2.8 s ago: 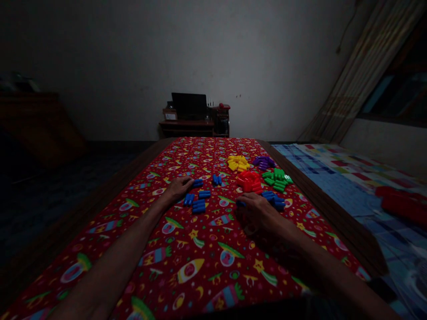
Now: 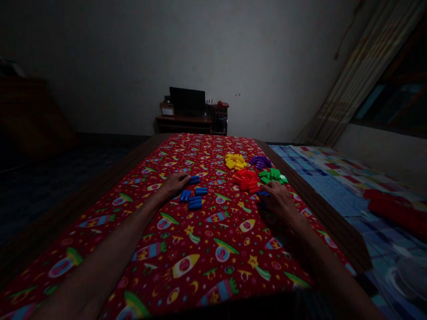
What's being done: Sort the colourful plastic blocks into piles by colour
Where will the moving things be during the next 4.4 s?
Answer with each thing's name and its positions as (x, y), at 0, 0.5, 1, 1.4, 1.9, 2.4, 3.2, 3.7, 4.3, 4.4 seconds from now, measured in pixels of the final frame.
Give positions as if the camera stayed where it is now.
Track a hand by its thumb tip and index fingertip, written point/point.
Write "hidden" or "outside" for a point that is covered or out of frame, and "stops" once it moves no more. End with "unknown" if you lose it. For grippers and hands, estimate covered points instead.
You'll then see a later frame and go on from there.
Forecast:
blue plastic block: (195, 204) (194, 204) (233, 198) (263, 194) hidden hidden hidden hidden hidden hidden
right hand: (264, 194)/(261, 195) (196, 219)/(193, 206) (205, 220)/(203, 213) (261, 192)/(261, 189) (262, 184)/(259, 176) (256, 190)/(245, 176) (245, 187)/(237, 174) unknown

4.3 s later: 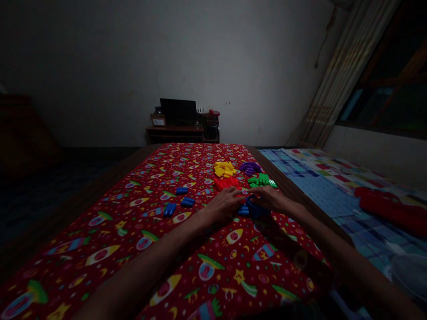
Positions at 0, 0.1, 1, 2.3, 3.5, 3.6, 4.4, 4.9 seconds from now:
blue plastic block: (181, 190) (181, 190) (181, 190) (189, 198) (200, 202) (209, 209) hidden hidden
blue plastic block: (169, 210) (169, 210) (169, 210) hidden hidden hidden (184, 207) (221, 212)
left hand: (238, 206)/(246, 201) (235, 209)/(246, 203) (206, 168)/(212, 164) (191, 200)/(193, 194) (195, 209)/(197, 202) (202, 214)/(206, 205) (183, 211)/(186, 207) (208, 221)/(210, 214)
right hand: (253, 200)/(247, 197) (248, 200)/(242, 198) (227, 176)/(234, 184) (216, 216)/(212, 213) (234, 197)/(230, 196) (221, 210)/(215, 203) (247, 192)/(245, 195) (228, 210)/(222, 209)

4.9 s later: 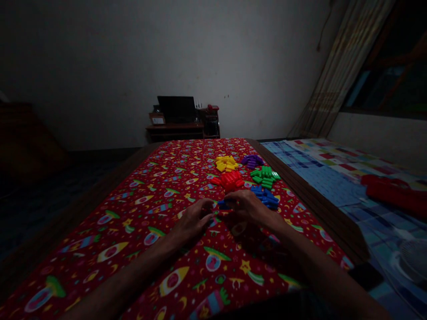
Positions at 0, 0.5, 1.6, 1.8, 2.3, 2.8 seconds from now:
left hand: (212, 214)/(214, 207) (210, 211)/(215, 208) (144, 190)/(145, 186) (145, 191)/(146, 187) (146, 190)/(149, 187) (147, 191)/(150, 188)
right hand: (231, 203)/(226, 202) (268, 189)/(266, 191) (284, 171)/(282, 180) (277, 169)/(273, 179) (271, 187)/(273, 184) (270, 184)/(274, 184)

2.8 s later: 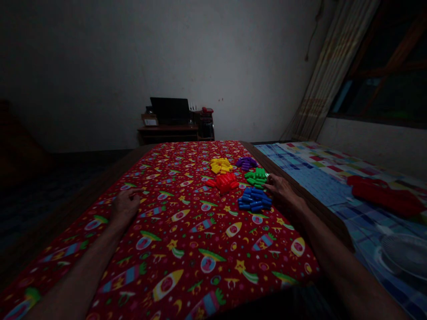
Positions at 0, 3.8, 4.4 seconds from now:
pile of red blocks: (224, 183) (224, 183) (196, 178)
pile of blue blocks: (254, 200) (246, 191) (212, 169)
pile of green blocks: (257, 178) (257, 178) (222, 174)
pile of purple blocks: (246, 164) (241, 163) (202, 161)
pile of yellow blocks: (222, 165) (222, 165) (192, 169)
left hand: (139, 194)/(142, 191) (269, 205)/(270, 203) (219, 192)/(224, 186)
right hand: (264, 185)/(268, 185) (243, 152)/(240, 157) (195, 154)/(194, 163)

